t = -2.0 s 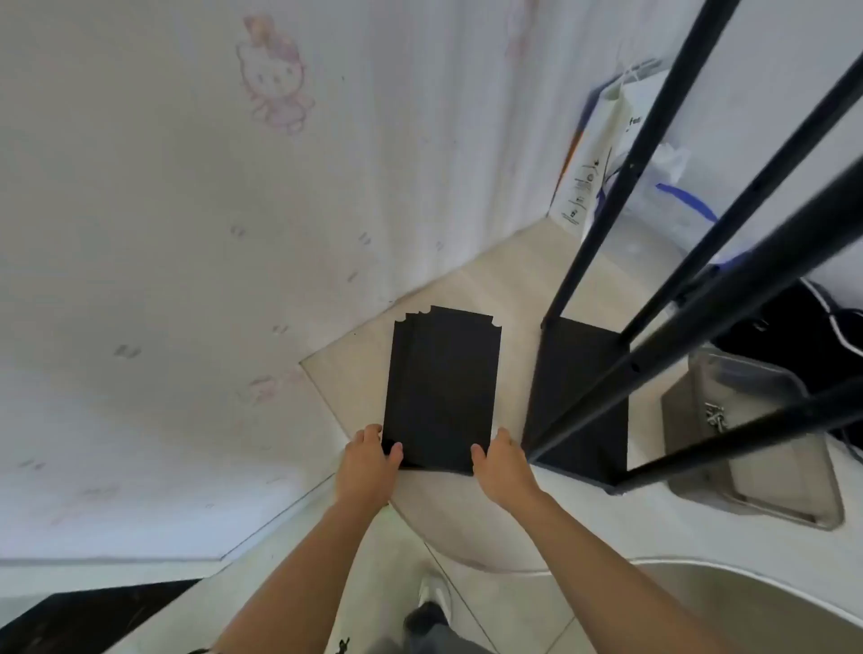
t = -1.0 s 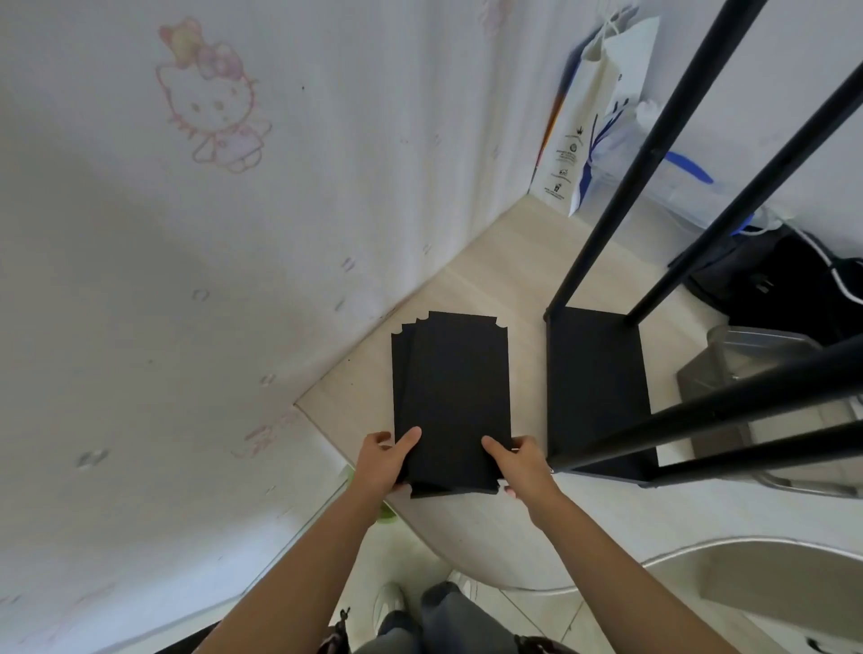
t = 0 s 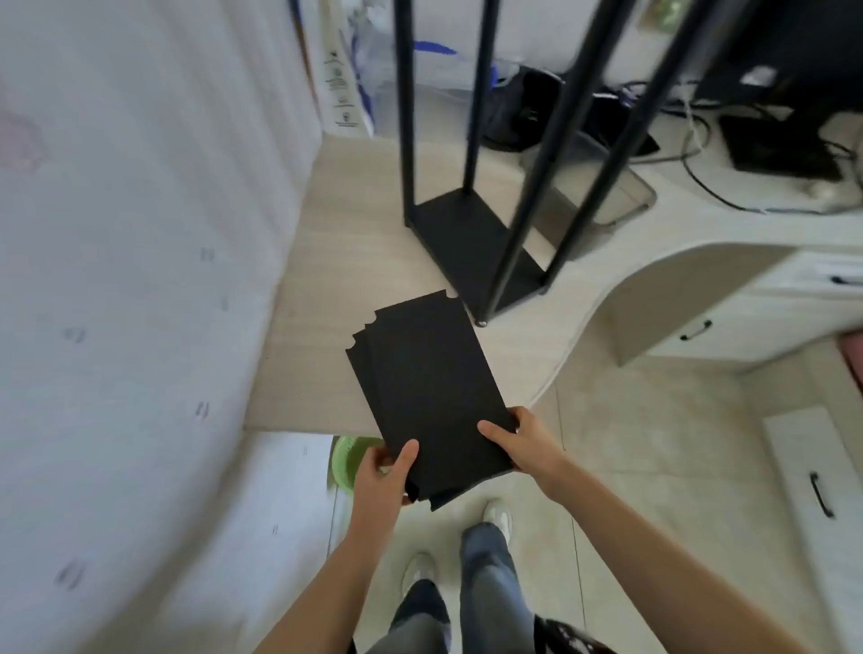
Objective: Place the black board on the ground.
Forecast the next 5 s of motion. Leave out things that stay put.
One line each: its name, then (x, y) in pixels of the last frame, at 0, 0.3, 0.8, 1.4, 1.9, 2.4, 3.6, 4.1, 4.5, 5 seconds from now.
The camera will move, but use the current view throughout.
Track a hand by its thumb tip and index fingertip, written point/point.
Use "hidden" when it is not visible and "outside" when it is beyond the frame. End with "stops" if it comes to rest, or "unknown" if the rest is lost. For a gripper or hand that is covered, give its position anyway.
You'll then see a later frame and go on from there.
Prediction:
stack of black boards: (431, 398) (498, 460) (672, 531) (833, 550) (845, 545) (760, 547) (671, 575) stops
left hand: (413, 441)/(405, 445) (474, 506)/(460, 500) (648, 553)/(629, 541) (822, 539)/(781, 524) (849, 520)/(800, 498) (761, 531)/(736, 518) (662, 568)/(654, 549) (659, 569)/(654, 548) (686, 558)/(681, 542) (796, 517)/(794, 508)
right hand: (478, 419)/(492, 415) (547, 517)/(558, 514) (719, 618)/(714, 622) outside outside (773, 577)/(767, 578) (669, 606)/(673, 611) (666, 610)/(670, 616) (713, 630)/(715, 638) (860, 602)/(857, 596)

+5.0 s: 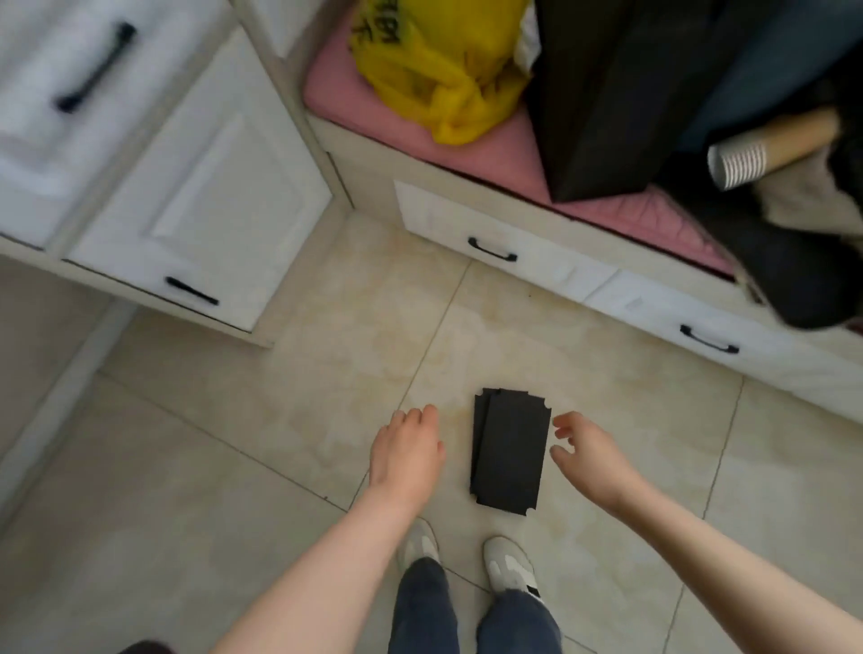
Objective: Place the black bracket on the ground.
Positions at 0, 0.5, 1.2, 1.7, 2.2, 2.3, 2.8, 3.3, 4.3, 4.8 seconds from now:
left hand: (437, 433)/(431, 412) (228, 624)/(194, 574) unknown
right hand: (558, 447)/(557, 423) (366, 514)/(344, 442) unknown

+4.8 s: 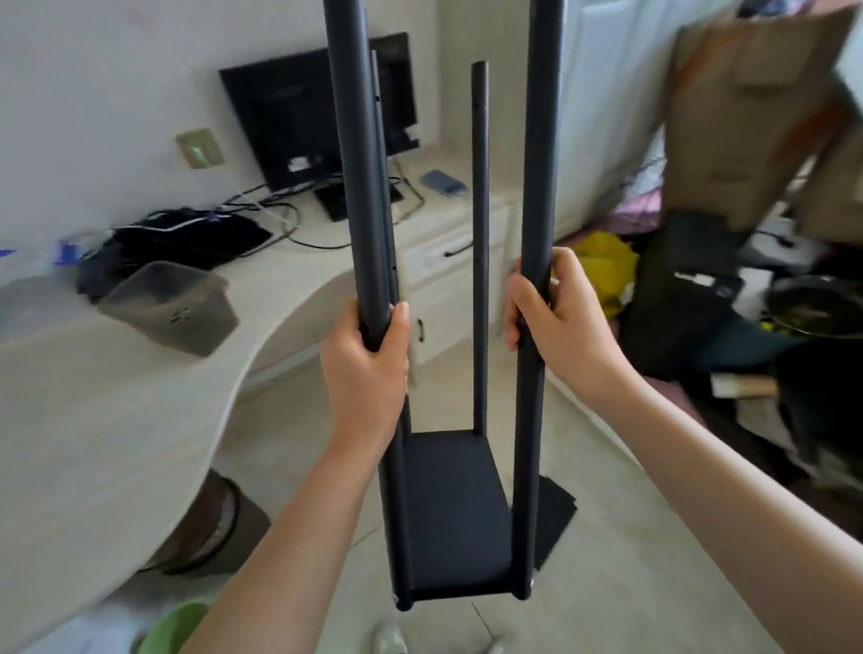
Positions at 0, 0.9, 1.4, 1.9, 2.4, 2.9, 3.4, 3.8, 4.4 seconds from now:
black four-pole bracket: (452, 351) (785, 491) (843, 619) outside (755, 619) (716, 597) (704, 604) (698, 614) (689, 611)
left hand: (399, 302)/(395, 326) (792, 430)/(774, 435) outside (857, 632)/(859, 627) (738, 617)/(754, 610) (684, 605)/(687, 600) (665, 638)/(669, 623) (660, 653)/(662, 632) (650, 653)/(657, 638)
right hand: (512, 274)/(518, 275) outside outside outside outside outside outside outside outside

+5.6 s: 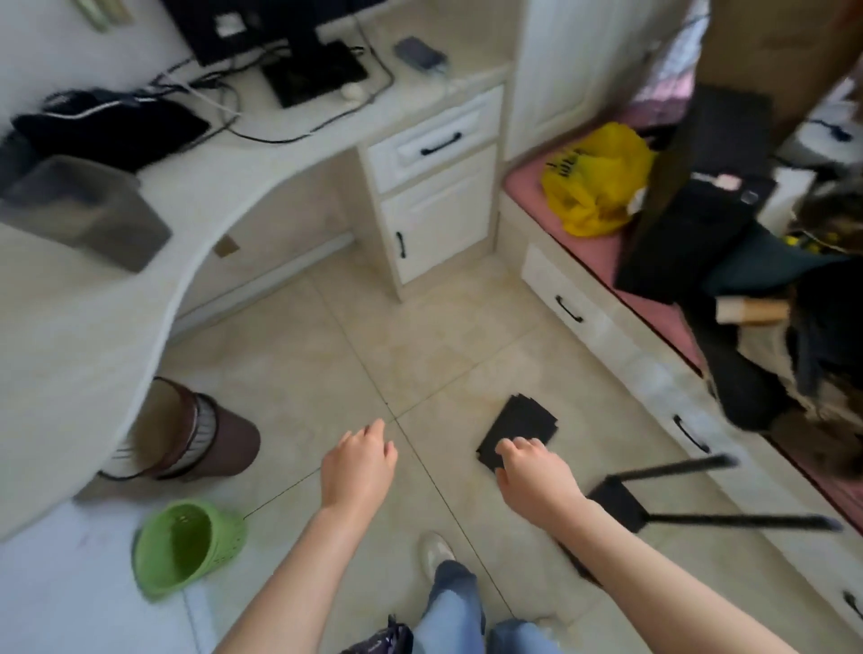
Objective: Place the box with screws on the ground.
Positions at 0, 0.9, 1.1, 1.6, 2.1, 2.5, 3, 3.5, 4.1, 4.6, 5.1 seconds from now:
translucent gray box with screws: (88, 213) (88, 213) (88, 213) (88, 213) (94, 211) (100, 211) (101, 200) (199, 193) (309, 236) (334, 319) (390, 383)
left hand: (386, 435)/(382, 427) (123, 334)/(120, 330) (93, 294)/(86, 292) (27, 212)/(23, 211) (34, 186)/(19, 175) (39, 176)/(34, 176) (17, 165)/(18, 178) (113, 159)/(103, 158) (240, 201)/(227, 195) (276, 271)/(269, 264) (349, 324)/(339, 309)
right hand: (500, 460)/(501, 449) (239, 288)/(246, 288) (202, 243)/(210, 248) (124, 188)/(146, 207) (131, 191)/(131, 216) (125, 197)/(121, 208) (136, 173)/(146, 175) (258, 171)/(260, 169) (369, 219)/(361, 207) (393, 313)/(398, 302) (452, 400)/(462, 388)

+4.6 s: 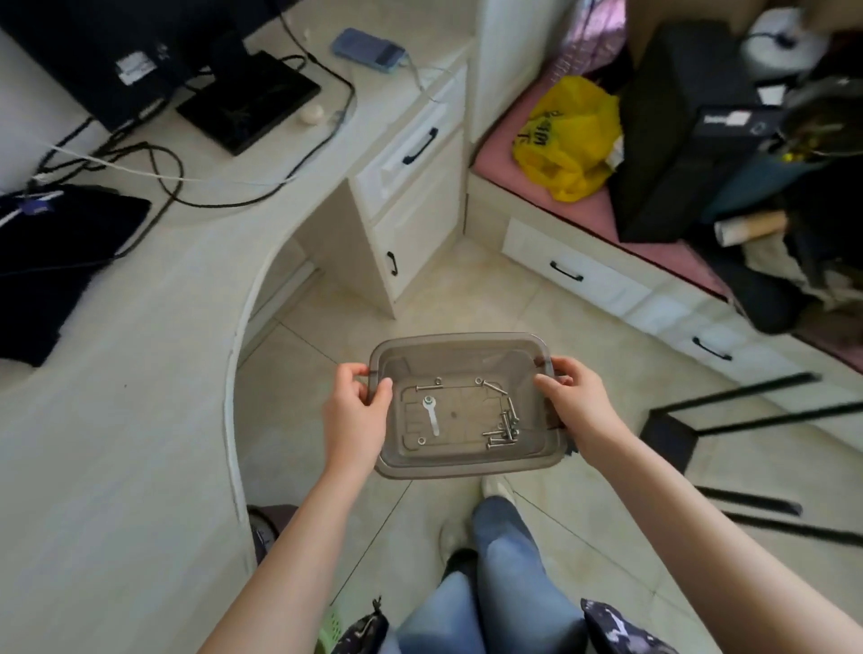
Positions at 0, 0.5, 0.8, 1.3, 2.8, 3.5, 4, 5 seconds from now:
translucent gray box with screws: (467, 405) (567, 454) (666, 481) (844, 518) outside (819, 608) (758, 581) (762, 580)
left hand: (385, 377)/(370, 371) (494, 406)/(476, 394) (586, 423)/(573, 410) (715, 474)/(702, 464) outside (774, 585)/(769, 578) (723, 572)/(717, 568) (730, 555)/(731, 557)
right hand: (537, 377)/(533, 361) (651, 452)/(651, 433) (755, 484)/(753, 466) outside outside outside (793, 564)/(789, 553) (768, 605)/(776, 602)

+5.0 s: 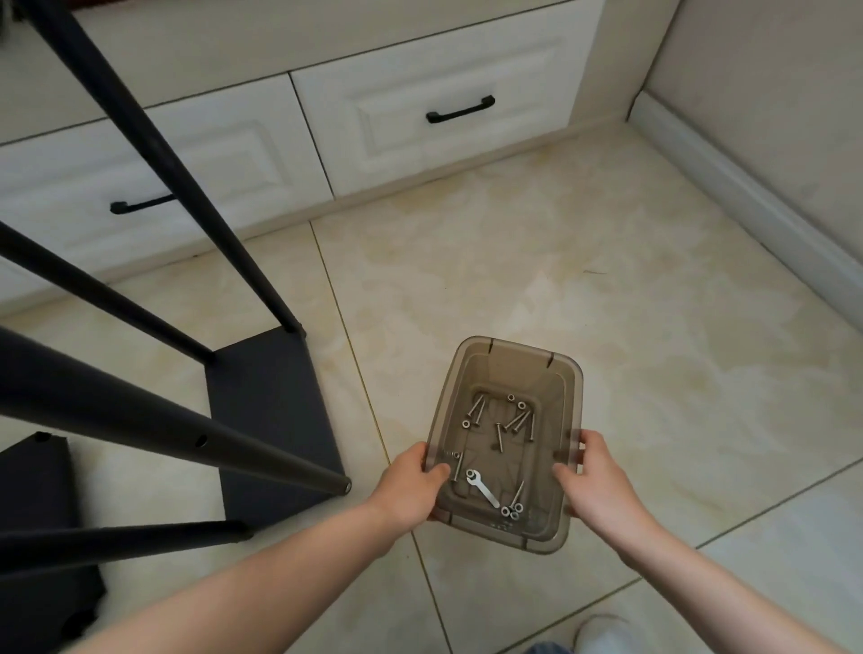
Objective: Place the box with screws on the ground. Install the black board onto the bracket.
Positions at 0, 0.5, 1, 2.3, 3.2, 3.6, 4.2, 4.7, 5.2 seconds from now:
black four-pole bracket: (155, 371) (155, 371) (155, 371) (155, 371) (119, 338) (122, 368) (182, 374) (158, 369) (144, 363)
translucent gray box with screws: (504, 442) (493, 373) (496, 347) (475, 397) stops
left hand: (443, 458)/(453, 456) (443, 409)/(446, 403) (441, 397)/(448, 387) outside/(96, 595) outside outside outside outside outside
right hand: (559, 466)/(564, 438) (545, 393)/(554, 364) (545, 370)/(552, 342) (285, 446)/(286, 391) outside outside (138, 486)/(175, 460) (282, 234)/(297, 170) (227, 301)/(226, 231)

